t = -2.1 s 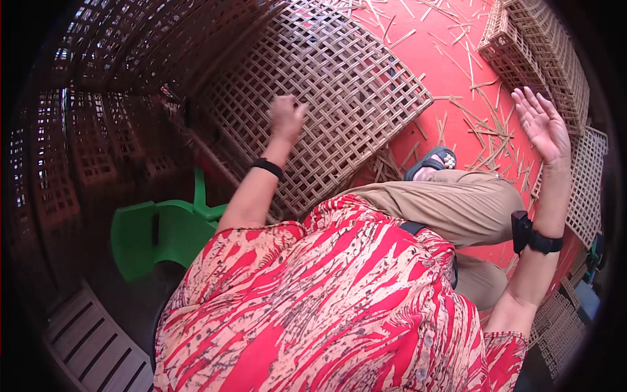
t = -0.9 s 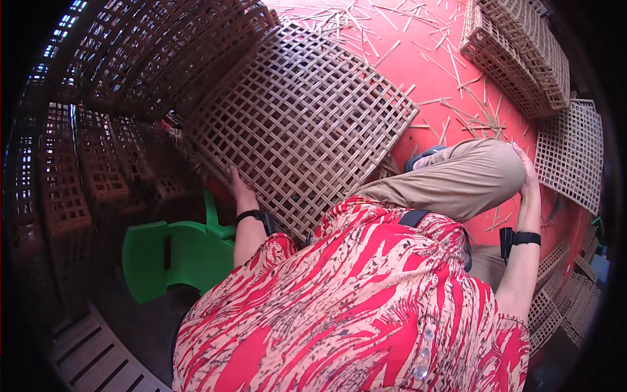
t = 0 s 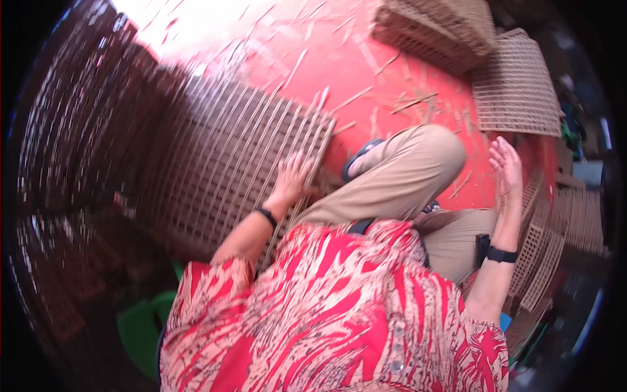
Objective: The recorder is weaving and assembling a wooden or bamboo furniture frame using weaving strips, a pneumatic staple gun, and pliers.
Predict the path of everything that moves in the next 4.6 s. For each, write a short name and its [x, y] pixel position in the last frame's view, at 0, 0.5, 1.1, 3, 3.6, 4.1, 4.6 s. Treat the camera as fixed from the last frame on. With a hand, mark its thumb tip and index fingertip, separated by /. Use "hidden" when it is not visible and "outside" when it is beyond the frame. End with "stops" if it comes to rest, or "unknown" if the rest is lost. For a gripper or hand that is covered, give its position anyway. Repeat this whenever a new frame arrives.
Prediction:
woven lattice panel: [514, 86] [514, 86] [514, 86] [488, 102] [521, 125] [511, 119] [500, 128]
left hand: [315, 190]/[311, 159] [294, 191]/[292, 166] [321, 90]/[319, 84] [418, 9]/[426, 0] [485, 62]/[476, 54] [537, 128]/[521, 115] [511, 188]/[504, 168]
right hand: [503, 142]/[497, 138] [491, 199]/[487, 197] [518, 137]/[516, 144] [521, 121]/[522, 121] [496, 139]/[503, 134] [465, 184]/[469, 172] [540, 222]/[532, 204]

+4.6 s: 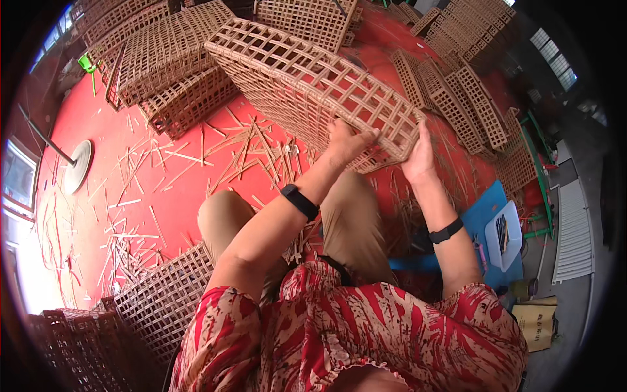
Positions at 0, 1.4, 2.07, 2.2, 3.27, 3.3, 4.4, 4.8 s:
woven lattice panel: [313, 98] [338, 109] [332, 126] [328, 130] [318, 119] [317, 118] [305, 120] [304, 119]
left hand: [370, 130]/[351, 119] [233, 31]/[240, 41] [200, 78]/[212, 85] [192, 85]/[204, 90] [192, 58]/[194, 65] [191, 58]/[194, 64] [185, 74]/[194, 80] [186, 112]/[195, 115]
right hand: [423, 123]/[402, 115] [454, 120]/[446, 122] [456, 120]/[445, 121] [453, 117]/[445, 119] [431, 79]/[434, 86] [431, 79]/[434, 86] [434, 87]/[436, 102] [438, 92]/[432, 95]

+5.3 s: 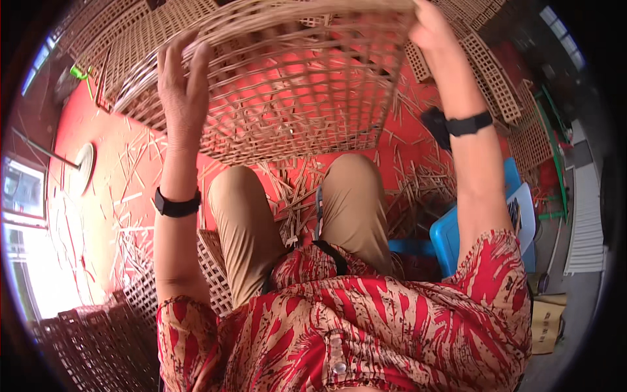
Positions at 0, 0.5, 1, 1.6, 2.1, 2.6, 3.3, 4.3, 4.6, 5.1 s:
woven lattice panel: [289, 93] [185, 105] [152, 137] [173, 157] [235, 137] [236, 134] [235, 127] [249, 121] [247, 121] [211, 122]
left hand: [205, 54]/[194, 39] [70, 43]/[63, 52] [29, 124]/[32, 125] [39, 184]/[46, 172] [93, 154]/[101, 145] [244, 312]/[313, 294] outside unknown
right hand: outside [308, 64]/[292, 76] [307, 107]/[305, 93] [315, 109]/[311, 99] [349, 91]/[343, 76] [342, 84]/[337, 68] [331, 67]/[328, 53] [348, 67]/[344, 49] [343, 98]/[340, 88] [261, 74]/[263, 54]

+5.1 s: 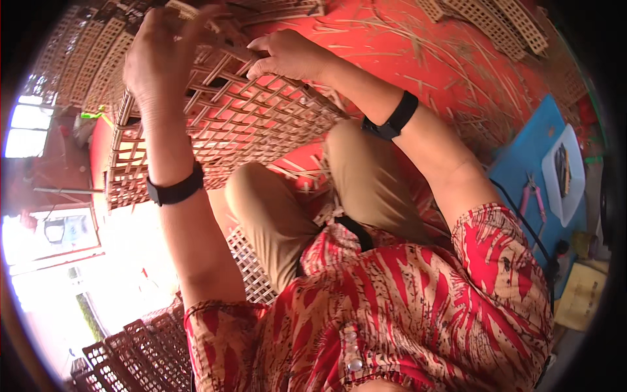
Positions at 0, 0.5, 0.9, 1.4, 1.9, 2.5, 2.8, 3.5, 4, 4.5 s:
woven lattice panel: [220, 132] [176, 159] [166, 173] [185, 168] [172, 173] [228, 140] [225, 118] [300, 92] [281, 83] [279, 81]
left hand: [199, 13]/[171, 16] [34, 160]/[47, 152] [31, 187]/[41, 175] [45, 143]/[52, 138] [41, 126]/[56, 112] [175, 84]/[165, 80] [307, 181]/[283, 168] [319, 198]/[293, 176] [204, 133]/[193, 122] [171, 166]/[182, 155]
right hand: [253, 74]/[252, 53] [274, 103]/[272, 105] [256, 128]/[259, 132] [176, 148]/[178, 142] [117, 138]/[130, 141] [173, 60]/[156, 55] [213, 45]/[198, 34] [365, 8]/[364, 4] outside/[365, 5] outside/[361, 1]

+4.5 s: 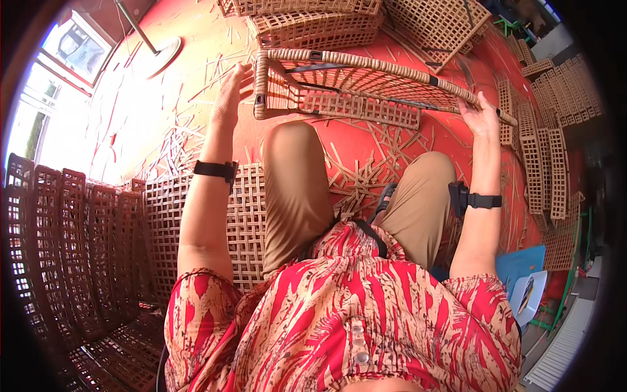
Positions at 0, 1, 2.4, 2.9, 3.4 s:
woven lattice panel: [367, 86] [367, 89] [396, 89] hidden hidden
left hand: [240, 65]/[250, 67] [231, 74]/[234, 66] [432, 29]/[410, 20] unknown
right hand: [479, 91]/[472, 89] [478, 100]/[472, 100] [455, 157]/[452, 157] [422, 187]/[423, 187] [422, 175]/[423, 184]

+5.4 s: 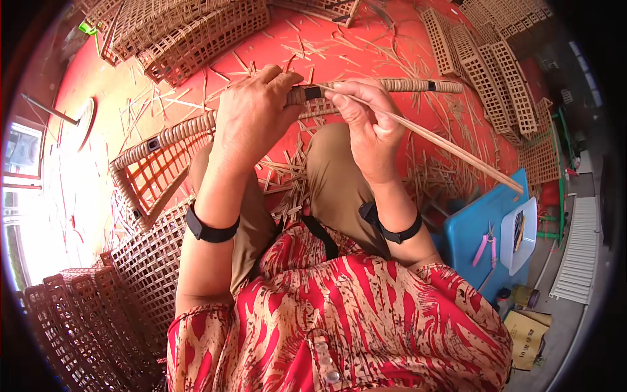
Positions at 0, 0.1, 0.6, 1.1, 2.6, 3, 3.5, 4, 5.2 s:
woven lattice panel: [289, 103] [295, 103] [296, 112] [304, 123] [309, 127] [304, 137] [293, 138] [297, 134] [303, 138]
tan weaving strip: [426, 134] [437, 114] [424, 167] [427, 185] [372, 224] [350, 254] [361, 253] [327, 271] [263, 273]
left hand: [297, 103]/[294, 85] [302, 110]/[298, 94] [312, 148]/[307, 122] [316, 163]/[313, 133] [318, 178]/[325, 160] [302, 184]/[303, 166] [301, 195]/[304, 181] [296, 185]/[301, 173] [295, 187]/[296, 176]
right hand: [340, 94]/[337, 88] [355, 99]/[356, 88] [342, 139]/[352, 131] [349, 163]/[361, 153] [341, 176]/[347, 152] [318, 210]/[318, 201] [315, 206]/[319, 191] [347, 190]/[343, 176] [485, 312]/[494, 311]

